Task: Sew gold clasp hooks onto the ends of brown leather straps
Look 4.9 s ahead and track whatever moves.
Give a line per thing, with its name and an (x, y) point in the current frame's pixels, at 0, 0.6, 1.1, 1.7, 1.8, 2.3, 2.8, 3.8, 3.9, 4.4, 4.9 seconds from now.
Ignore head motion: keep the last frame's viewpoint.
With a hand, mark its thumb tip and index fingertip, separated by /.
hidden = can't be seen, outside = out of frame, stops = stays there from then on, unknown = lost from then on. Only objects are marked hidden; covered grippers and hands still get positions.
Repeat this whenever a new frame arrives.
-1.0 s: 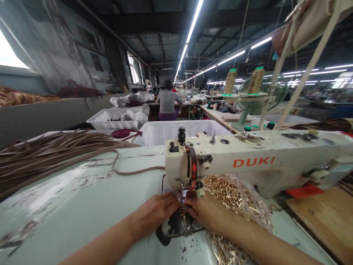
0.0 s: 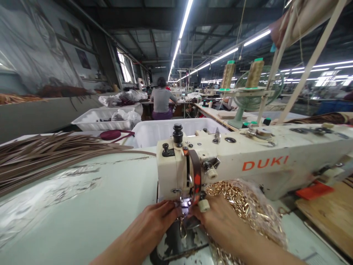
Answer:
brown leather strap with gold clasp: (138, 152) (139, 151) (135, 153) (135, 157) (131, 157) (133, 154) (125, 152) (88, 201) (88, 202) (87, 201) (92, 199)
left hand: (172, 216)/(184, 213) (173, 213)/(182, 210) (174, 214)/(182, 211) (172, 203)/(177, 204) (173, 203)/(177, 204) (174, 205)/(173, 210) (174, 206)/(176, 204) unknown
right hand: (197, 212)/(193, 216) (204, 206)/(198, 209) (193, 204)/(193, 203) (188, 211)/(190, 202) (185, 220)/(187, 204) (190, 225)/(183, 224) (195, 220)/(183, 217) (196, 202)/(190, 204) (196, 201)/(191, 204) (196, 203)/(190, 206) (198, 202)/(193, 209)

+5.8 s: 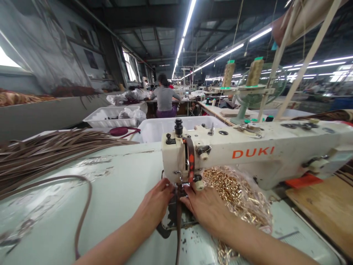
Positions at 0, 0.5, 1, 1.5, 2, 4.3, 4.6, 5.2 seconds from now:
brown leather strap with gold clasp: (88, 197) (73, 203) (75, 199) (180, 229) (182, 222) hidden (179, 198) (181, 200)
left hand: (169, 194)/(176, 192) (167, 198)/(175, 196) (171, 198)/(177, 200) (182, 228)/(184, 203) (187, 239)/(183, 205) unknown
right hand: (183, 199)/(186, 191) (189, 197)/(184, 191) (188, 197)/(180, 190) (193, 203)/(186, 202) (192, 199)/(188, 201) (193, 210)/(192, 206) (194, 208)/(187, 210) (195, 207)/(192, 210)

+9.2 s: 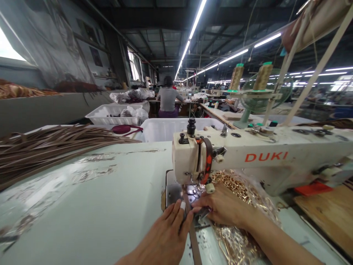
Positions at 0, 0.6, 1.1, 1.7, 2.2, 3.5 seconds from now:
brown leather strap with gold clasp: (194, 239) (189, 214) (186, 198) (185, 188) (184, 191) (157, 162)
left hand: (175, 243)/(193, 213) (195, 241)/(193, 216) (188, 203)/(190, 202) (186, 195)/(193, 184) (183, 196)/(186, 192) (173, 199)/(183, 193)
right hand: (199, 209)/(203, 216) (200, 211)/(201, 215) (199, 209)/(199, 213) (196, 209)/(197, 212) stops

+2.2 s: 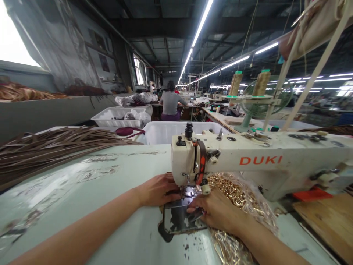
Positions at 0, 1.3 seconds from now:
brown leather strap with gold clasp: (181, 193) (157, 163)
left hand: (181, 198)/(183, 194) (171, 200)/(181, 195)

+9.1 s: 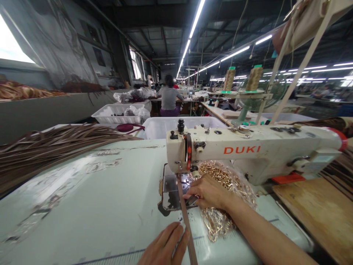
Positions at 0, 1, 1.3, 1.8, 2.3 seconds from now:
brown leather strap with gold clasp: (184, 212) (180, 191) (180, 188) (179, 182) (165, 151)

